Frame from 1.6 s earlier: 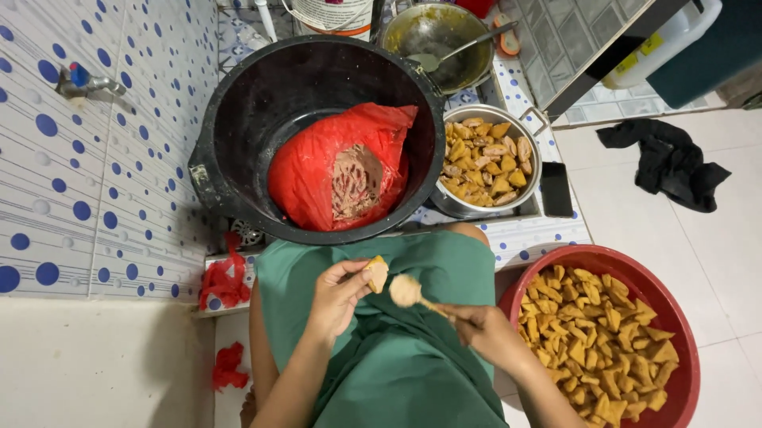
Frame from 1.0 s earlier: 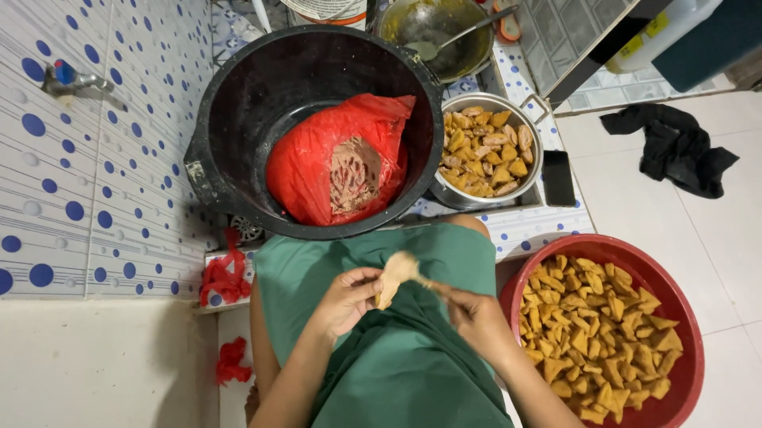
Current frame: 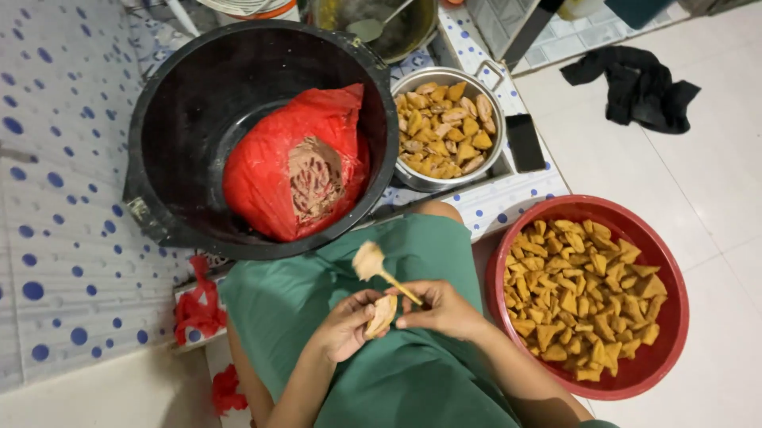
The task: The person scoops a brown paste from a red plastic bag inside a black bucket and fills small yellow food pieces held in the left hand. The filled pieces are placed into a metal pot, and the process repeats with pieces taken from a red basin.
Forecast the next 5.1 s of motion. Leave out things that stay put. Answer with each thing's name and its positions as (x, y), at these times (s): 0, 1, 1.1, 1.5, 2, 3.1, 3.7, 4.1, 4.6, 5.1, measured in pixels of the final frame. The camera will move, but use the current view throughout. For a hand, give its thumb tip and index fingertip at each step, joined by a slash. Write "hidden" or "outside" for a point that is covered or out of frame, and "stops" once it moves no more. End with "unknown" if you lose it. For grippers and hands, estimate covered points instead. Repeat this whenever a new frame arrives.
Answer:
gold metal spoon: (385, 275) (383, 264) (384, 264) (441, 188) (464, 137) (548, 248) (554, 244) (556, 233) (413, 258) (420, 252)
yellow fried tofu piece: (381, 315) (391, 300) (391, 301) (428, 220) (454, 160) hidden hidden hidden hidden hidden
yellow fried tofu piece: hidden hidden hidden hidden hidden hidden (525, 248) (502, 239) (376, 292) (376, 299)
left hand: (373, 305)/(383, 299) (382, 299)/(394, 287) (378, 309)/(393, 287) (351, 283)/(354, 272) (346, 277)/(346, 268) (343, 284)/(342, 274) (346, 281)/(344, 273) (367, 278)/(367, 266) (368, 310)/(368, 285) (369, 300)/(372, 281)
right hand: (397, 324)/(385, 292) (397, 300)/(390, 284) (399, 298)/(391, 283) (433, 223)/(440, 213) (456, 159)/(461, 153) (519, 253)/(533, 262) (518, 249)/(535, 257) (504, 246)/(528, 260) (385, 296)/(405, 293) (387, 290)/(401, 286)

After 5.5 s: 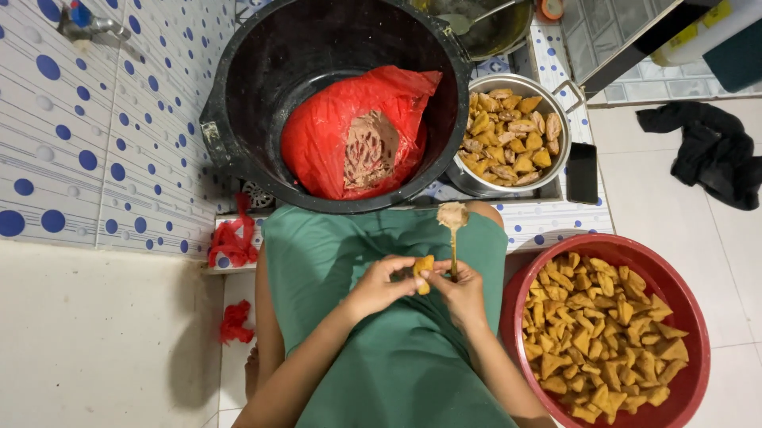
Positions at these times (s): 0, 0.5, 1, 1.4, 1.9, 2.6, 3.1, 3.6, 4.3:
gold metal spoon: (454, 239) (448, 240) (439, 244) (431, 240) (423, 223) (377, 122) (388, 125) (383, 144) (405, 226)
yellow fried tofu piece: (423, 273) (415, 271) (413, 270) (406, 267) (396, 255) (383, 240) (380, 239) (378, 234) (381, 225)
left hand: (423, 285)/(417, 262) (411, 274)/(413, 254) (409, 267)/(411, 263) (399, 263)/(398, 254) (391, 256)/(391, 251) (379, 247)/(377, 241) (377, 245)/(375, 239) (374, 235)/(372, 235) (372, 226)/(375, 229)
right hand: (419, 271)/(431, 264) (418, 272)/(427, 264) (422, 271)/(425, 263) (419, 266)/(421, 258) (404, 251)/(410, 245) (386, 138)/(387, 140) (398, 140)/(399, 135) (405, 147)/(391, 148) (423, 255)/(417, 236)

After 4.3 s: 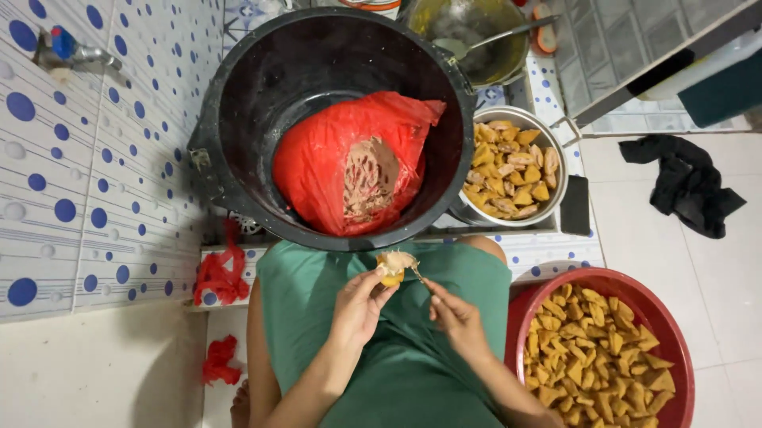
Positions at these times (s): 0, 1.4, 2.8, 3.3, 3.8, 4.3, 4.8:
gold metal spoon: (414, 270) (426, 301) (444, 290) (469, 268) (467, 276) (456, 287) (483, 288)
yellow fried tofu piece: (389, 270) (397, 284) hidden (407, 269) (428, 274) (428, 265) (412, 262)
left hand: (380, 270)/(382, 274) (391, 290)/(387, 276) unknown
right hand: (434, 302)/(427, 281) (454, 323)/(438, 309) (453, 305)/(449, 281) (479, 294)/(470, 281) (478, 305)/(474, 289) (477, 321)/(474, 303) (496, 324)/(494, 301)

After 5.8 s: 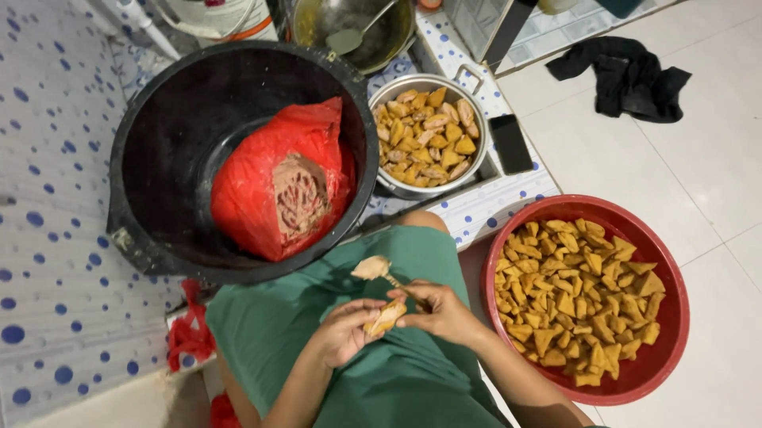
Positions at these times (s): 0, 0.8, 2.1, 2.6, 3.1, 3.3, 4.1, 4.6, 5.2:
gold metal spoon: (391, 279) (442, 138) (563, 216) (561, 260) (549, 267) (554, 254) (470, 236) (381, 278) (379, 293)
yellow fried tofu piece: (385, 319) (430, 158) hidden hidden hidden hidden hidden hidden hidden
yellow fried tofu piece: hidden hidden hidden hidden hidden hidden (427, 290) (365, 321) (366, 334)
left hand: (376, 311)/(382, 306) (334, 262)/(341, 257) (339, 268)/(340, 260) (332, 280)/(333, 267) (334, 283)/(335, 272) (335, 281)/(336, 271) (392, 305)/(385, 271) (373, 338)/(364, 304) (356, 330)/(362, 315)
right hand: (397, 323)/(387, 292) (437, 162)/(442, 156) (557, 230)/(556, 242) (530, 266)/(539, 275) (531, 259)/(540, 269) (529, 255)/(539, 264) (443, 285)/(478, 282) (368, 332)/(377, 312) (369, 335)/(371, 324)

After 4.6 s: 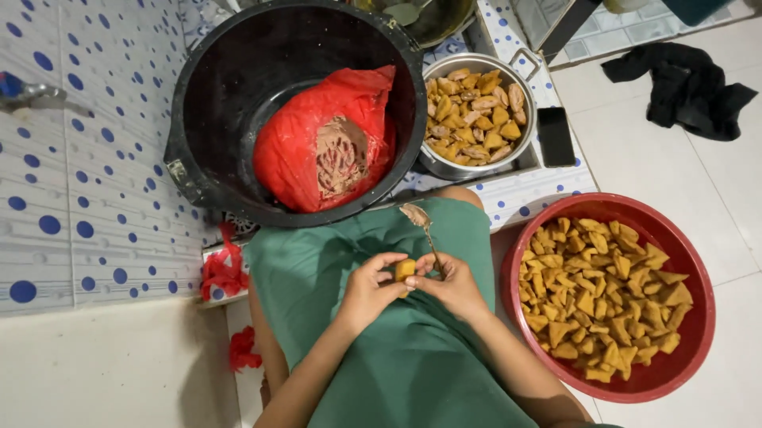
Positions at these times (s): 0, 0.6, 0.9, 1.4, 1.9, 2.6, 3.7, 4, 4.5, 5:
gold metal spoon: (426, 233) (422, 246) (415, 245) (399, 237) (350, 155) (346, 139) (341, 141) (354, 171) (375, 228) (389, 248)
yellow fried tofu piece: (405, 271) (403, 283) (401, 282) (387, 277) (365, 249) (355, 238) (352, 233) (333, 212) (348, 223) (357, 242)
left hand: (411, 287)/(405, 255) (395, 277)/(402, 265) (393, 277)/(397, 268) (380, 274)/(380, 268) (361, 253)/(360, 246) (352, 243)/(351, 237) (344, 234)/(343, 232) (324, 216)/(325, 215) (341, 228)/(342, 225) (343, 244)/(353, 239)
right hand: (406, 281)/(416, 264) (407, 284)/(409, 274) (411, 282)/(410, 275) (399, 272)/(397, 263) (369, 166)/(364, 162) (355, 154)/(358, 160) (360, 141)/(353, 144) (375, 184)/(375, 201) (402, 246)/(387, 231) (426, 267)/(404, 255)

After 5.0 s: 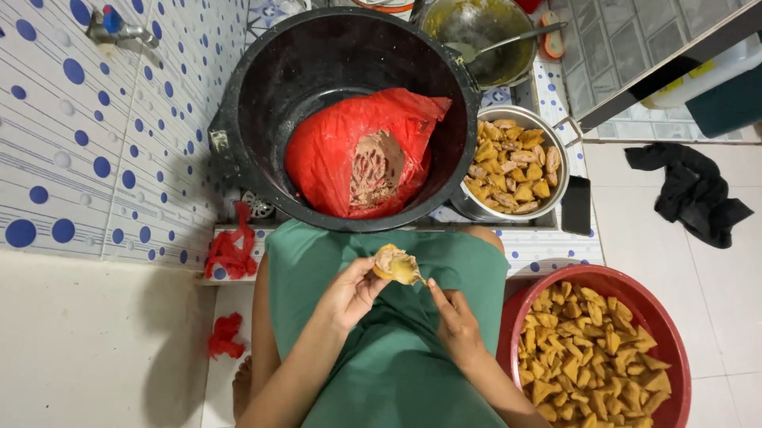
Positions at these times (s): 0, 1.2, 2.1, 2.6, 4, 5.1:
gold metal spoon: (418, 276) (427, 303) (428, 287) (423, 296) (444, 279) (533, 125)
yellow fried tofu piece: (386, 262) (390, 270) (392, 288) (390, 285) (426, 313) (513, 143)
left hand: (372, 260)/(381, 257) (382, 272)/(378, 263) (387, 287)/(384, 277) (384, 285)/(383, 275) (414, 301)/(424, 299) (399, 255)/(405, 258)
right hand: (447, 303)/(433, 286) (460, 322)/(438, 307) (460, 315)/(442, 305) (455, 322)/(435, 302) (442, 321)/(439, 293) (511, 140)/(524, 140)

